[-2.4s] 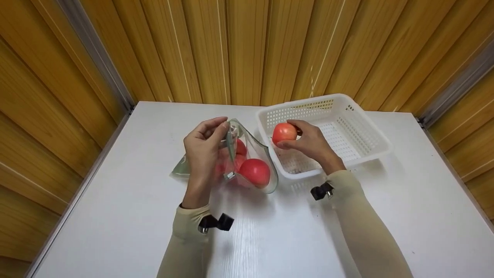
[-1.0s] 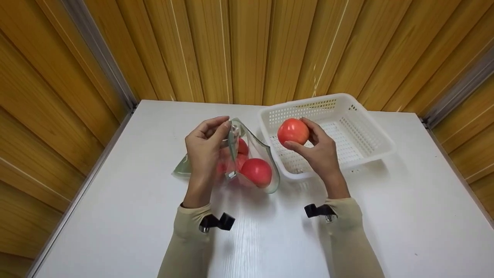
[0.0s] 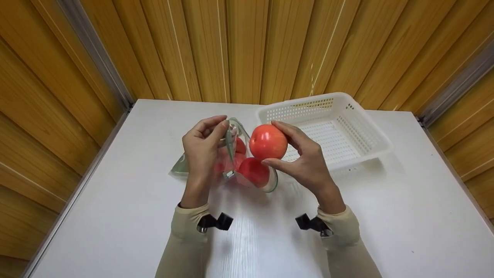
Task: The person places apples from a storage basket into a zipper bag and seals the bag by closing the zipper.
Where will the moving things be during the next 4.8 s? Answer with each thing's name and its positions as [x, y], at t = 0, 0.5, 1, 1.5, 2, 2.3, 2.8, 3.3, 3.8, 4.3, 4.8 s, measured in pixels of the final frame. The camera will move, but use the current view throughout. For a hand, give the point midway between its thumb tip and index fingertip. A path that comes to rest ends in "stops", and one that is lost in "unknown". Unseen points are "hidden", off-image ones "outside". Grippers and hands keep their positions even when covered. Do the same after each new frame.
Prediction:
clear zipper bag with green trim: [231, 157] [230, 157] [229, 158] [230, 156] [230, 156] [232, 155] [231, 153] [230, 149] [226, 143] [234, 146] [237, 150]
orange-red apple: [268, 143] [258, 149] [252, 147] [249, 147] [248, 147] [245, 147] [237, 144] [235, 139] [223, 140] [230, 144] [230, 146]
deep red apple: [254, 171] [254, 171] [254, 171] [254, 171] [254, 171] [254, 171] [247, 166] [248, 161] [244, 146] [250, 158] [250, 159]
left hand: [229, 122] [229, 122] [233, 123] [235, 124] [233, 123] [227, 121] [214, 118] [212, 117] [189, 114] [214, 116] [230, 127]
right hand: [273, 146] [261, 152] [255, 149] [252, 151] [254, 149] [261, 144] [269, 157] [271, 151] [274, 131] [267, 131] [261, 121]

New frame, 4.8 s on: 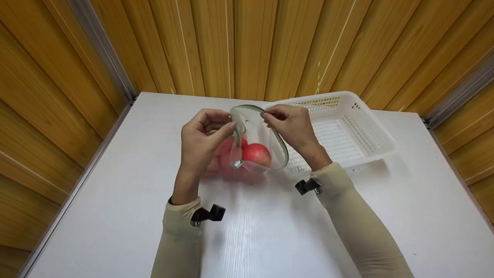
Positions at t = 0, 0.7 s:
orange-red apple: [235, 142] [219, 134]
left hand: [236, 123] [247, 164]

